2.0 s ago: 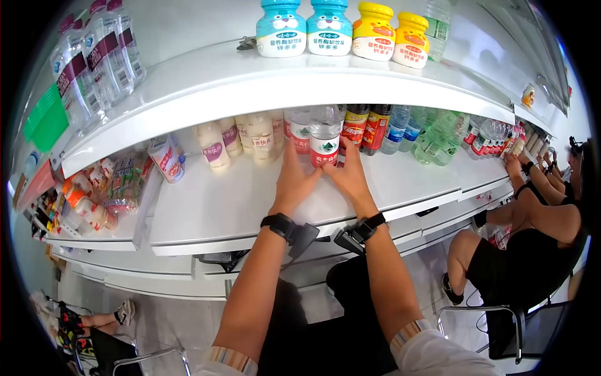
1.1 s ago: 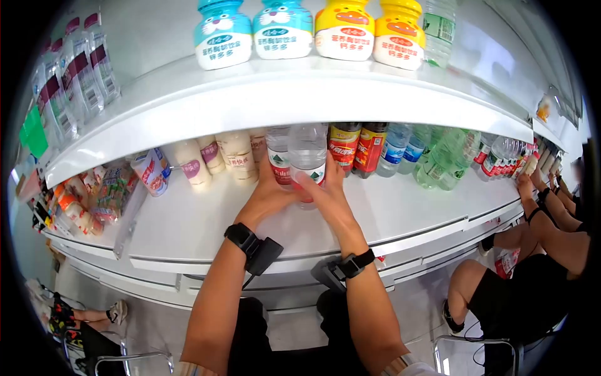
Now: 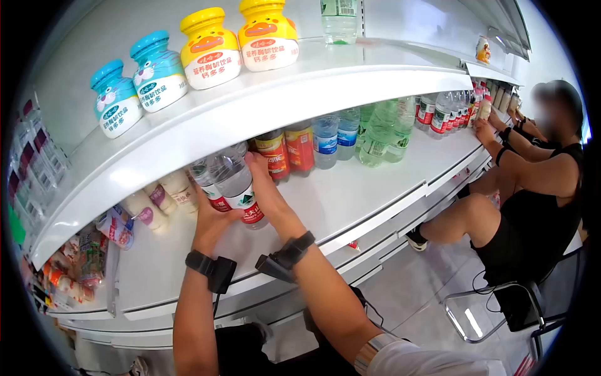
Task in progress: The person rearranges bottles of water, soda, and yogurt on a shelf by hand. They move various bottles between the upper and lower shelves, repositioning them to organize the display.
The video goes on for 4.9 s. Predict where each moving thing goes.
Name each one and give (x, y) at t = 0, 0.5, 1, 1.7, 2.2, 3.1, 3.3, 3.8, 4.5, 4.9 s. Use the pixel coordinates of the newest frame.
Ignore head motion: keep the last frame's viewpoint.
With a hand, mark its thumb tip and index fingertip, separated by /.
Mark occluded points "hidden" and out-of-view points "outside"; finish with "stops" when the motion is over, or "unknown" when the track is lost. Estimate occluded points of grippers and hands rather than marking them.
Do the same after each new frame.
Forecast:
red-capped water bottle with red label: (239, 188) (240, 191) (212, 210) (173, 232) (154, 240) (201, 207) (212, 191) (213, 169) stops
red-capped water bottle with red label: (210, 184) (212, 190) (200, 203) (163, 220) (139, 236) (146, 230) (146, 229) (148, 227) stops
red-capped water bottle with red label: hidden hidden hidden (191, 187) (165, 205) (162, 218) stops
cola bottle with red and yellow label: (273, 156) (273, 156) (273, 156) (273, 156) (273, 156) (273, 156) (273, 156) (273, 156) (273, 156) (274, 144)
cola bottle with red and yellow label: (300, 149) (300, 149) (300, 149) (300, 149) (300, 149) (300, 149) (300, 149) (300, 149) (299, 139) (300, 130)
left hand: (244, 208)/(209, 167) (243, 209)/(195, 174) (243, 227)/(183, 197) (221, 261)/(161, 223) (192, 267)/(137, 242) (161, 250)/(135, 244) (161, 250)/(137, 243) (162, 250)/(139, 244) stops
right hand: (249, 152)/(250, 151) (260, 154)/(250, 153) (247, 167)/(228, 172) (206, 206)/(209, 192) (183, 218)/(184, 205) (230, 235)/(235, 206) (235, 210)/(245, 192) (225, 184)/(245, 177) (288, 160)/(313, 135) (264, 157)/(316, 124)

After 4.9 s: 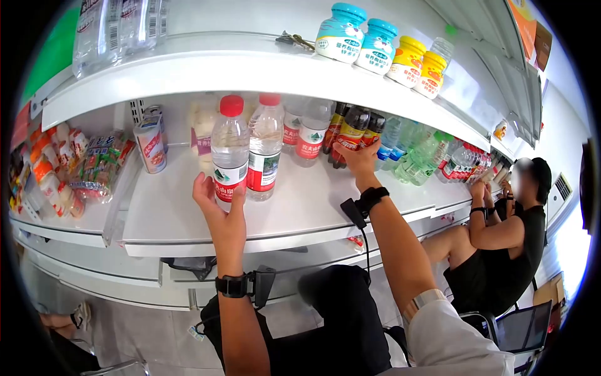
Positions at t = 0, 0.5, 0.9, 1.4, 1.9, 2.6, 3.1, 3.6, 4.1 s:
red-capped water bottle with red label: (230, 153) (229, 154) (229, 154) (230, 154) (231, 154) (230, 154) (231, 154) (252, 158) (259, 158)
red-capped water bottle with red label: (265, 148) (265, 148) (265, 148) (265, 148) (265, 148) (265, 148) (265, 148) (277, 134) (307, 143)
cola bottle with red and yellow label: (349, 135) (344, 135) (338, 134) (338, 133) (346, 142) (371, 150) stops
cola bottle with red and yellow label: (371, 134) (365, 135) (359, 134) (361, 129) (358, 131) (354, 135) stops
right hand: (334, 142)/(379, 135) (328, 144)/(373, 140) (330, 143)/(357, 138) (326, 136)/(346, 137) (335, 153)/(349, 156) (360, 160)/(377, 162) (363, 156)/(380, 154) (265, 180)/(286, 141) (298, 174)/(316, 148)

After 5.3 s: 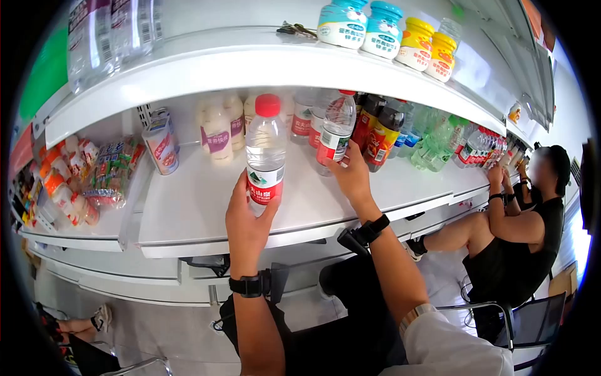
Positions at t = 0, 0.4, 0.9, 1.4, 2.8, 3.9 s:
red-capped water bottle with red label: (266, 154) (268, 155) (280, 153) (280, 153) (293, 150) (338, 133)
red-capped water bottle with red label: (336, 133) (348, 128) (343, 120) (341, 119) (337, 129) (337, 129)
left hand: (276, 195)/(247, 168) (282, 194)/(252, 170) (291, 193)/(262, 168) (291, 193)/(261, 168) (295, 197)/(275, 174) (334, 199)/(333, 170)
right hand: (324, 158)/(344, 138) (341, 145)/(354, 138) (318, 141)/(350, 133) (311, 142)/(351, 134) (324, 173)/(325, 166) (339, 181)/(338, 160)

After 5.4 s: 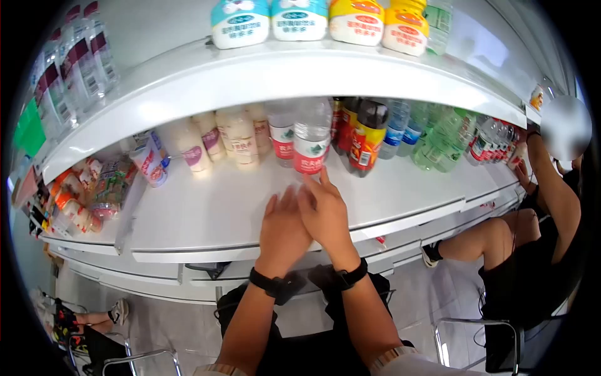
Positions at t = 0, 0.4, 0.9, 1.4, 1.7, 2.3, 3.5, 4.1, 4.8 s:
milk drink bottle with purple label: (192, 149) (192, 149) (192, 149) (192, 149) (192, 149) (190, 143) (189, 145) (178, 147) (172, 152)
milk drink bottle with purple label: (210, 136) (210, 136) (210, 136) (210, 136) (210, 136) (209, 131) (209, 130) (198, 133) (192, 138)
left hand: (310, 215)/(308, 190) (311, 214)/(310, 195) (311, 213)/(309, 195) (309, 213)/(306, 192) (253, 215)/(263, 197) (206, 166)/(221, 148) (204, 161)/(219, 144) (196, 162)/(209, 145) unknown

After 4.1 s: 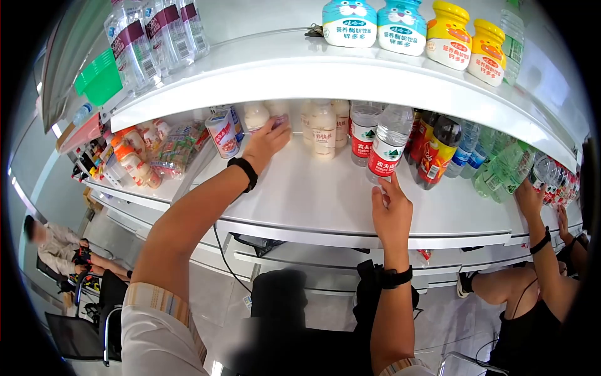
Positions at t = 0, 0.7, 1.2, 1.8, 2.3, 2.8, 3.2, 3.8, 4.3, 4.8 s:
red-capped water bottle with red label: (363, 133) (363, 133) (363, 133) (363, 133) (363, 133) (363, 133) (363, 133) (367, 133) (359, 131) (337, 120)
cream yogurt drink bottle: (323, 131) (323, 131) (323, 131) (321, 121) (319, 122) (304, 122) (288, 124) (299, 131) stops
cream yogurt drink bottle: (341, 124) (341, 124) (341, 124) (342, 114) (340, 114) (328, 115) (312, 116) (326, 124) stops

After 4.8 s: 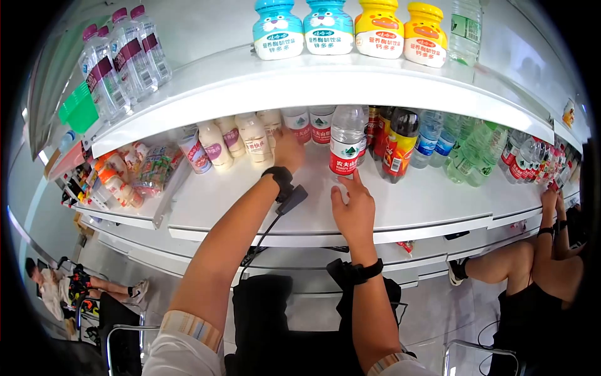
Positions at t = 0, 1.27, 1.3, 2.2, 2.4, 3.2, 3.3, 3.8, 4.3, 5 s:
red-capped water bottle with red label: (297, 126) (308, 133) (308, 133) (308, 139) stops
red-capped water bottle with red label: (347, 143) (335, 132) (335, 132) (340, 136) (340, 136) (340, 136) (340, 136) (340, 136) (340, 136) hidden
red-capped water bottle with red label: hidden hidden hidden hidden hidden (518, 164) (518, 162) (520, 162) (531, 188) (337, 150)
left hand: (298, 139)/(286, 127) (317, 149)/(299, 131) (315, 148)/(296, 130) (328, 199)/(320, 184) (326, 197)/(318, 182) (324, 197)/(322, 180) (324, 197)/(322, 180) (325, 198)/(322, 181) (325, 196)/(323, 183) (314, 184)/(311, 170)
right hand: (336, 187)/(341, 176) (332, 170)/(337, 144) (330, 170)/(336, 143) (346, 186)/(345, 179) (390, 201)/(380, 195) (513, 154)/(524, 161) (514, 154)/(526, 161) (516, 152)/(530, 163) (525, 185)/(536, 179) (326, 155)/(347, 137)

